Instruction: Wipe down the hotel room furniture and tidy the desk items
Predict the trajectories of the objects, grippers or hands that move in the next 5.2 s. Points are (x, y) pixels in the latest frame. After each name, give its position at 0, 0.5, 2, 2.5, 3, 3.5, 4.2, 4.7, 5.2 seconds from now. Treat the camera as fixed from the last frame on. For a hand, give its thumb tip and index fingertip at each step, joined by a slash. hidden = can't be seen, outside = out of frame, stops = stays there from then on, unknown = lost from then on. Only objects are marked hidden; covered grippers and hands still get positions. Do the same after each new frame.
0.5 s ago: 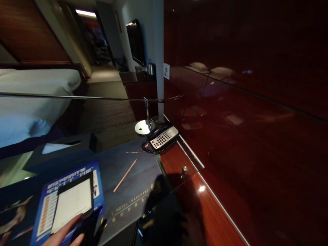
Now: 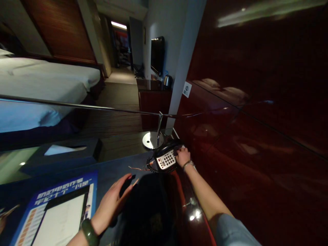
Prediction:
dark brown cleaning cloth: (178, 150) (171, 141) (181, 148) (194, 205) (194, 206) (188, 212) (125, 160) (111, 154) (105, 163)
black and silver desk telephone: (166, 157) (165, 157) (163, 165) (171, 160) (171, 162) (171, 166) stops
wooden pencil: (123, 196) (123, 196) (123, 196) (123, 196) (123, 196) (126, 195) hidden hidden (1, 238)
blue printed leaflet: (59, 213) (59, 213) (59, 213) (59, 213) (59, 213) (59, 213) (70, 221) (54, 230) outside
left hand: (131, 183)/(130, 174) (152, 142)/(156, 146) (158, 164)/(153, 165) (169, 164)/(161, 163) (166, 165)/(156, 164) (141, 189)/(129, 179) (20, 240)/(23, 225) outside/(6, 237) outside
right hand: (177, 155)/(175, 152) (164, 144)/(163, 144) (178, 157)/(177, 152) (196, 215)/(190, 206) (190, 206)/(181, 195) (186, 212)/(181, 204) (126, 160)/(127, 157) (115, 161)/(113, 159) (110, 170)/(109, 167)

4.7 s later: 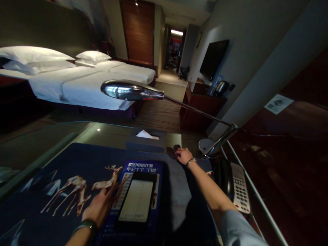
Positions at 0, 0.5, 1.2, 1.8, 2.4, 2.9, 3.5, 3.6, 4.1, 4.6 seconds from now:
dark brown cleaning cloth: (178, 150) (174, 157) (167, 188) (167, 188) (167, 188) (167, 188) (148, 179) (148, 179) (150, 180) (150, 181)
wooden pencil: hidden (110, 182) (107, 191) (100, 196) stops
blue printed leaflet: (136, 195) (126, 201) (122, 204) stops
white sheet of note paper: (137, 200) (137, 200) (137, 200) (132, 197) (138, 189) (187, 183) (180, 190) stops
left hand: (110, 195)/(117, 184) (95, 195)/(99, 186) (90, 218)/(98, 209) (104, 222)/(112, 221) (117, 215)/(129, 203) (119, 220)/(133, 196) (119, 220)/(134, 199) (121, 222)/(135, 199) (118, 222)/(132, 196) (120, 224)/(129, 196)
right hand: (178, 158)/(176, 154) (176, 164)/(174, 161) (115, 223)/(118, 215) (116, 216)/(117, 216) (139, 174)/(140, 178) (176, 192)/(177, 192) (149, 181)/(145, 179) (149, 182)/(145, 179) (144, 183)/(144, 180) (145, 185)/(144, 183)

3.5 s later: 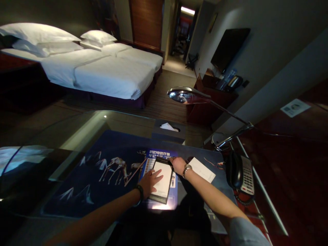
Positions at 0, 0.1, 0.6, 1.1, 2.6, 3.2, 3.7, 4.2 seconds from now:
dark brown cleaning cloth: (173, 162) (174, 162) (174, 163) (175, 164) (195, 167) (199, 160) (149, 170) (156, 202)
wooden pencil: (135, 172) (135, 172) (135, 172) (135, 172) (133, 158) (141, 159) (117, 153) (120, 152)
black notepad holder with white paper: (161, 180) (161, 180) (161, 180) (161, 180) (161, 180) (154, 173) (125, 166) (122, 167)
blue printed leaflet: (160, 179) (160, 179) (160, 179) (160, 179) (160, 179) (155, 171) (123, 164) (121, 164)
white sheet of note paper: (202, 172) (202, 172) (202, 172) (202, 172) (216, 175) (227, 191) stops
left hand: (155, 190)/(163, 176) (156, 191)/(163, 176) (153, 191)/(160, 174) (156, 192)/(159, 174) (129, 171)/(130, 172) (144, 170)/(136, 166) (118, 165)/(108, 162) (119, 166)/(108, 162)
right hand: (175, 164)/(170, 162) (174, 164)/(170, 162) (170, 165)/(169, 163) (172, 166)/(169, 165) (224, 173)/(223, 172) (199, 164)/(199, 160) (152, 173)/(151, 169) (160, 211)/(158, 205)

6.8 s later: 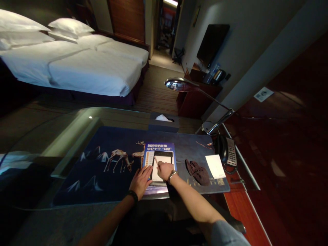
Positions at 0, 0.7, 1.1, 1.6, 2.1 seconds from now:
black notepad holder with white paper: (162, 169) (162, 169) (162, 169) (162, 169) (168, 164)
blue printed leaflet: (159, 168) (159, 168) (159, 168) (159, 168) (162, 161)
white sheet of note paper: (215, 166) (215, 166) (215, 166) (211, 161) (212, 163)
left hand: (150, 179)/(152, 168) (144, 176)/(148, 167) (144, 177)/(148, 167) (146, 174)/(147, 164) (185, 163)/(181, 153)
right hand: (158, 168)/(160, 166) (159, 167)/(158, 166) (158, 168)/(159, 167) (209, 162)/(211, 157) (217, 170)/(221, 165)

